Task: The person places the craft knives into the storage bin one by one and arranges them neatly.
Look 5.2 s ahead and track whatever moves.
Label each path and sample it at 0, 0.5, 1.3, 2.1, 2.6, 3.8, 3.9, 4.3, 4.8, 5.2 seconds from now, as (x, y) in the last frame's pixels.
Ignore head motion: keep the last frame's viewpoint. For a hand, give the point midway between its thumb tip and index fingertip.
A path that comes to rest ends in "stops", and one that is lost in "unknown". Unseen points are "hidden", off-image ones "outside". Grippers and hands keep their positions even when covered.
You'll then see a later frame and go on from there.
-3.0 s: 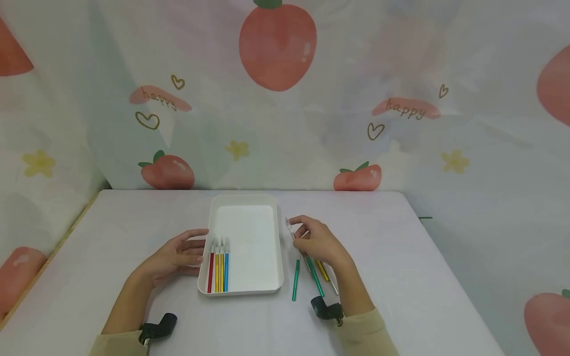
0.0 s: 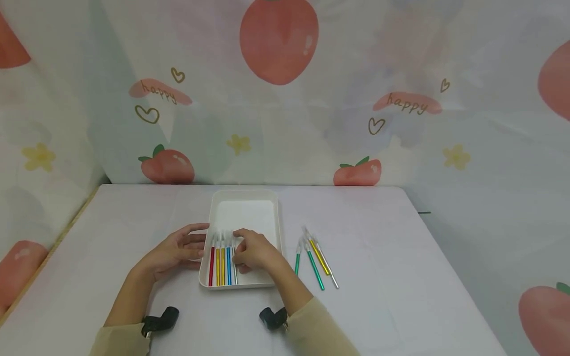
silver craft knife: (326, 264) (326, 264) (326, 264) (326, 264) (328, 266) (282, 236) (276, 238) (266, 240) (260, 244) (250, 252)
right hand: (244, 246) (256, 235) (317, 224) (321, 239) (322, 244) (293, 210) (289, 211) (278, 216) (269, 221) (257, 229)

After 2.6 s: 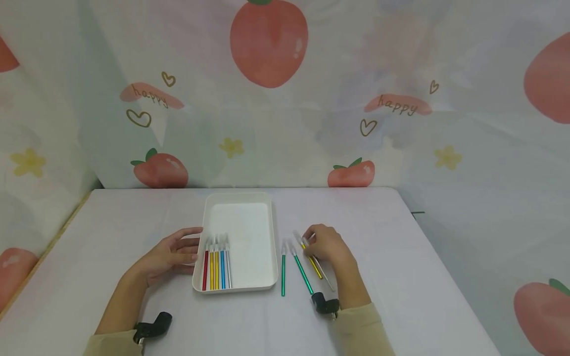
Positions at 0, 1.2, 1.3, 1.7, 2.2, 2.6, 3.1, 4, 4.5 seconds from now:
silver craft knife: (321, 267) (275, 238) (269, 240) (258, 242) (252, 246) (243, 255) (241, 264) (232, 261) (232, 261)
right hand: (316, 245) (286, 211) (282, 213) (271, 218) (262, 223) (250, 232) (247, 245) (274, 225) (306, 224)

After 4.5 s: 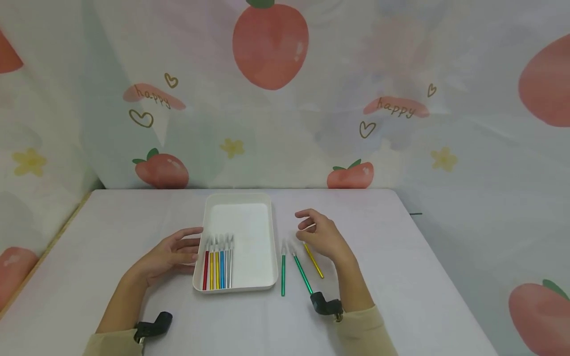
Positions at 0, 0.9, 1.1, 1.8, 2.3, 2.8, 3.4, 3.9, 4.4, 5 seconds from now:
gold craft knife: (311, 255) (311, 255) (311, 255) (310, 252) (301, 248) (280, 244) (259, 247) (252, 255) (246, 260) (242, 261)
right hand: (306, 224) (319, 245) (317, 247) (314, 243) (304, 235) (286, 234) (264, 236) (258, 245) (254, 249) (273, 229)

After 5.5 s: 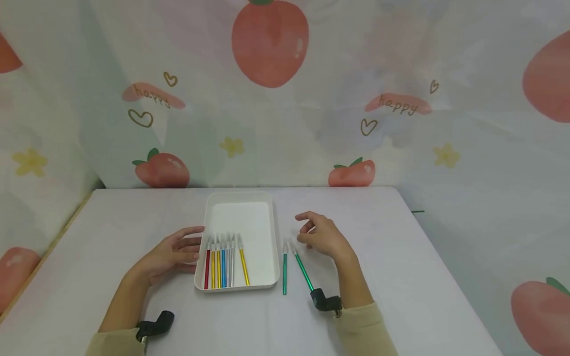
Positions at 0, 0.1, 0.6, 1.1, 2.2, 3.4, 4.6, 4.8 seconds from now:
green craft knife: (301, 266) (301, 266) (301, 266) (301, 266) (302, 256) (261, 247) (247, 260) (246, 260)
right hand: (307, 228) (309, 230) (313, 240) (309, 253) (307, 244) (267, 236) (254, 246) (257, 242)

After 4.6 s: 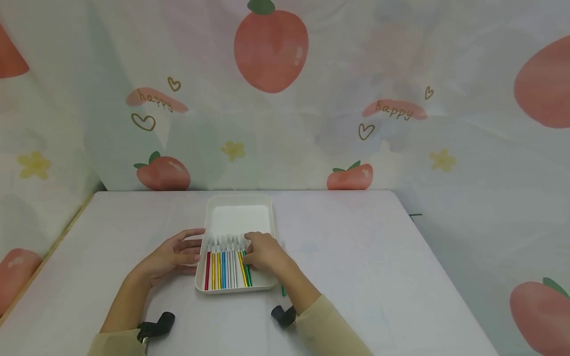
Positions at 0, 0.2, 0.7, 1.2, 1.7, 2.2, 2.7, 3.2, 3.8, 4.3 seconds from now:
green craft knife: (282, 272) (282, 272) (282, 272) (282, 272) (282, 272) (285, 268) (291, 261) (286, 248) (267, 252) (259, 259)
right hand: (254, 248) (257, 244) (286, 225) (296, 232) (291, 250) (289, 254) (293, 246) (291, 233) (271, 238) (263, 243)

